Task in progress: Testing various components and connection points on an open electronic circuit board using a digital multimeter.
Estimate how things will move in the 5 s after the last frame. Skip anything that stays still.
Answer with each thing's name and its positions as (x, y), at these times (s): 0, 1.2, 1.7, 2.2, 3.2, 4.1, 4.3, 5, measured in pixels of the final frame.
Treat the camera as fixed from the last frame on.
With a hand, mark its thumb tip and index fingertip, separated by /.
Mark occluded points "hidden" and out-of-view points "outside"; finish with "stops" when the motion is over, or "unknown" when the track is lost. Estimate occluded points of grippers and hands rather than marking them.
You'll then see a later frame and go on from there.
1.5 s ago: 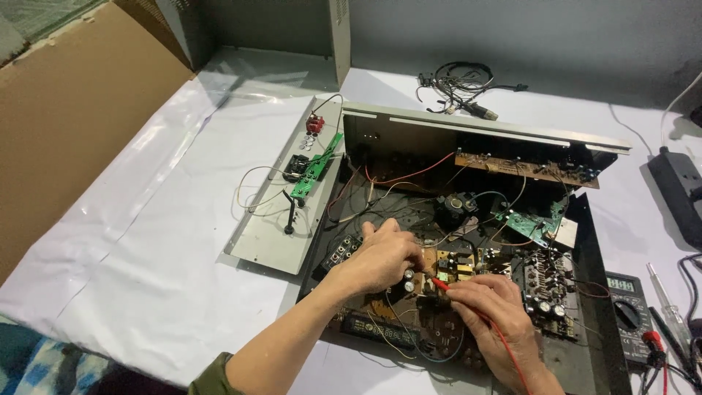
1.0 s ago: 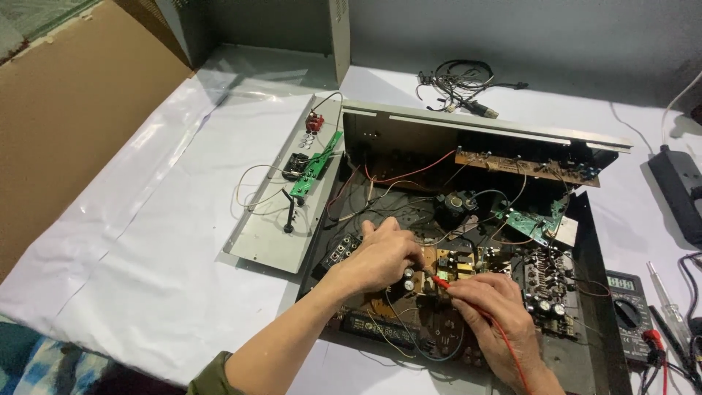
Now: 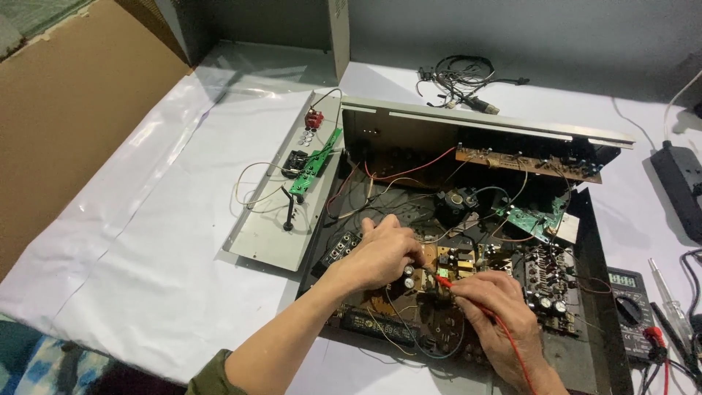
red multimeter probe: (449, 284) (449, 283) (448, 284) (448, 282) (448, 283) (584, 257) (600, 258) outside
left hand: (410, 258)/(422, 268) (411, 258)/(424, 268) (413, 261)/(423, 269) (413, 260)/(424, 269) (413, 257)/(423, 269) (419, 250)/(425, 253) (418, 247)/(424, 248) (415, 241)/(421, 242)
right hand: (462, 302)/(454, 290) (462, 302)/(455, 288) (460, 302)/(452, 289) (459, 301)/(453, 287) (460, 302)/(452, 288) (596, 265)/(596, 257) (627, 264)/(618, 264) outside

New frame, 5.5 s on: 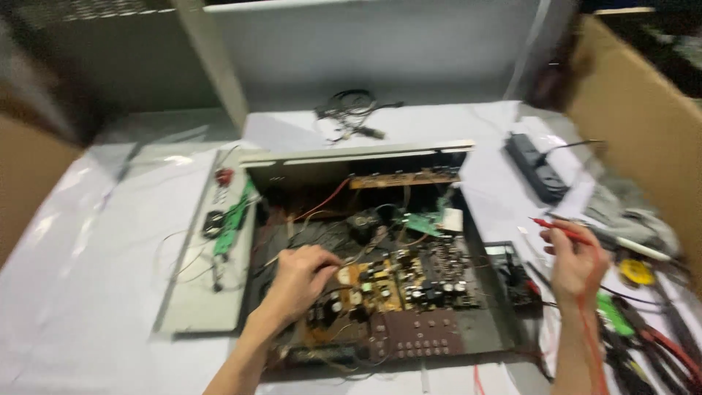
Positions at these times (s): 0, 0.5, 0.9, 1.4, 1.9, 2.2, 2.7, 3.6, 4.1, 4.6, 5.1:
red multimeter probe: (556, 228) (422, 296) (387, 316) (374, 325) (369, 325) (369, 323) (362, 323) stops
left hand: (335, 269)/(341, 269) (344, 315)/(340, 292) (348, 320)/(343, 309) (343, 325)/(346, 299) (340, 322)/(336, 290) (334, 319)/(334, 288) (334, 318)/(335, 289) (338, 320)/(333, 288) (333, 318)/(332, 292) stops
right hand: (557, 230)/(552, 224) (431, 284)/(423, 296) (398, 319)/(388, 316) (379, 329)/(370, 328) (376, 342)/(370, 333) (378, 342)/(369, 329) (370, 342)/(360, 326) stops

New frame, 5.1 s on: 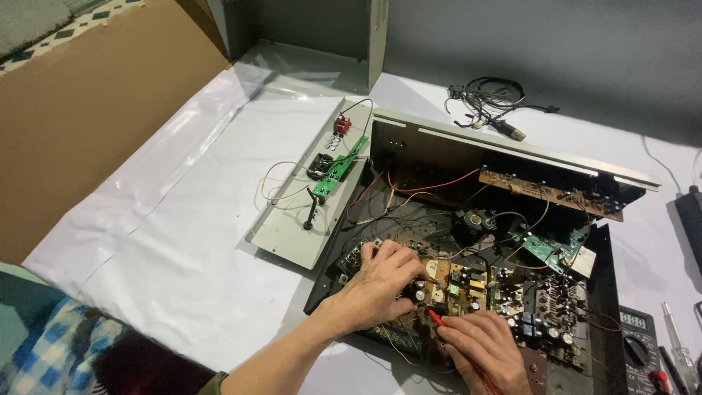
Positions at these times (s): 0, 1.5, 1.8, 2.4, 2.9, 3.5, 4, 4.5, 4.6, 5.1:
red multimeter probe: (440, 320) (442, 318) (442, 319) (445, 317) (445, 317) (445, 319) (441, 321) (536, 300) (534, 298) (518, 305)
left hand: (409, 304)/(419, 280) (409, 304)/(419, 278) (409, 305)/(420, 279) (409, 303)/(421, 278) (409, 302)/(421, 278) (410, 303)/(420, 278) (410, 303)/(422, 278) (418, 311)/(426, 281) (423, 316)/(430, 281) (434, 317)/(440, 281)
right hand: (448, 348)/(439, 327) (455, 339)/(444, 326) (456, 342)/(443, 325) (460, 339)/(447, 323) (457, 338)/(446, 321) (459, 338)/(446, 325) (451, 345)/(439, 324) (540, 308)/(535, 300) (538, 308)/(534, 299) (517, 313)/(514, 305)

